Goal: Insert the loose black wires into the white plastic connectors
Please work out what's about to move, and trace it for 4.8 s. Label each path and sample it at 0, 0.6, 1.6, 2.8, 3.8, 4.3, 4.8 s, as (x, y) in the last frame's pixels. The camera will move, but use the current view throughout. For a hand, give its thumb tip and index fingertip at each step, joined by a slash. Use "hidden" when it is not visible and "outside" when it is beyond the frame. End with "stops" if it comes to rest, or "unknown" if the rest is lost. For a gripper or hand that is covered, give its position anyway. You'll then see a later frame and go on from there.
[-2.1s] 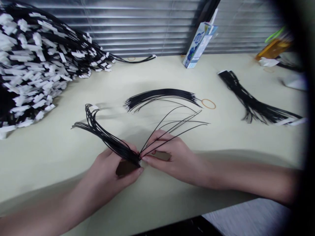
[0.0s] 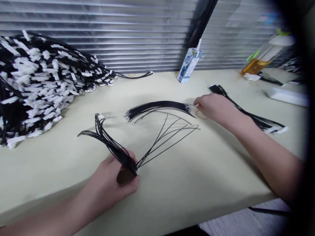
thin black wire: hidden hidden hidden hidden (157, 93) (175, 145) (184, 161)

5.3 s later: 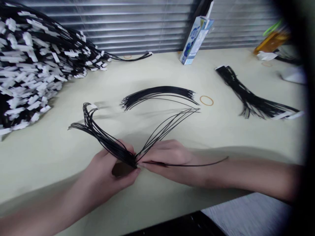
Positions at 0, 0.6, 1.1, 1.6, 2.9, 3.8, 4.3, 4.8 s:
thin black wire: (186, 165) (188, 172) (184, 169) (186, 163) (171, 142) (177, 148) (173, 145) (174, 147)
right hand: (145, 164)/(136, 168) (147, 163)/(137, 164) (144, 163)/(139, 166) (142, 165)/(138, 168) (142, 159)/(138, 162) (141, 163)/(139, 168) (198, 84)/(199, 85) (203, 89)/(193, 89)

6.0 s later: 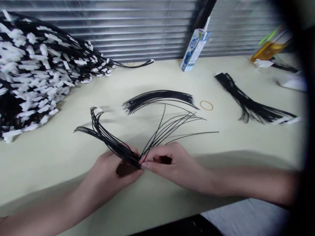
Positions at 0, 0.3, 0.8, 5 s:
right hand: (144, 164)/(141, 167) (143, 165)/(141, 167) (146, 164)/(145, 167) (141, 138)/(136, 144)

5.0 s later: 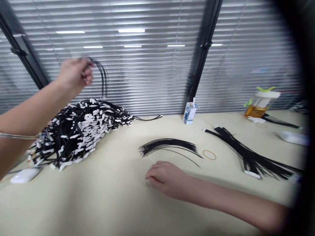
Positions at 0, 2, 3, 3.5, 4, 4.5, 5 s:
black wire harness with white connectors: hidden (121, 196) (116, 217) (123, 218) stops
thin black wire: (178, 153) (178, 153) (169, 148) (159, 161) (159, 163) stops
right hand: (153, 178)/(149, 183) (138, 176)/(139, 179) (191, 161)/(193, 164) (157, 196)/(158, 201) (158, 197)/(159, 202) (159, 200)/(162, 205) (159, 199)/(161, 205)

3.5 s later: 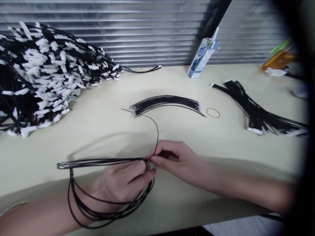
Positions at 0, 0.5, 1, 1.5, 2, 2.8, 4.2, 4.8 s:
black wire harness with white connectors: (108, 187) (108, 188) (107, 189) (108, 189) (110, 175) (107, 178) (108, 177) (107, 173)
thin black wire: (155, 123) (155, 125) (154, 126) (154, 126) (153, 125) (153, 127) (206, 165) (206, 186)
right hand: (151, 161)/(152, 165) (152, 161)/(153, 165) (153, 162)/(156, 167) (153, 162)/(155, 167) (154, 165)/(161, 169) (151, 161)/(151, 163) (156, 157)/(152, 160) (158, 164)/(151, 164)

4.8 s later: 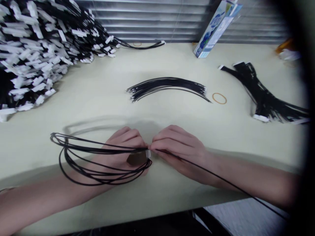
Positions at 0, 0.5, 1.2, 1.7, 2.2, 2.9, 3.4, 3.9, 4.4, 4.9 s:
black wire harness with white connectors: (102, 161) (104, 156) (107, 153) (107, 152) (107, 152) (107, 154) (105, 157) stops
thin black wire: (219, 177) (219, 178) (176, 107) (184, 122) (184, 121) (182, 112) (170, 112) (172, 109) (173, 119) (173, 118)
pair of thin black wires: hidden hidden hidden hidden (173, 79) (166, 108) (175, 113) (190, 126) (203, 167) (185, 116)
right hand: (159, 151)/(151, 151) (155, 149)/(151, 149) (226, 62)/(210, 72) (206, 96)/(203, 97) (207, 90)/(206, 91) (155, 146)/(157, 145) (154, 147)/(156, 149) (152, 149)/(151, 154) (152, 158)/(152, 165) (154, 145)/(157, 149)

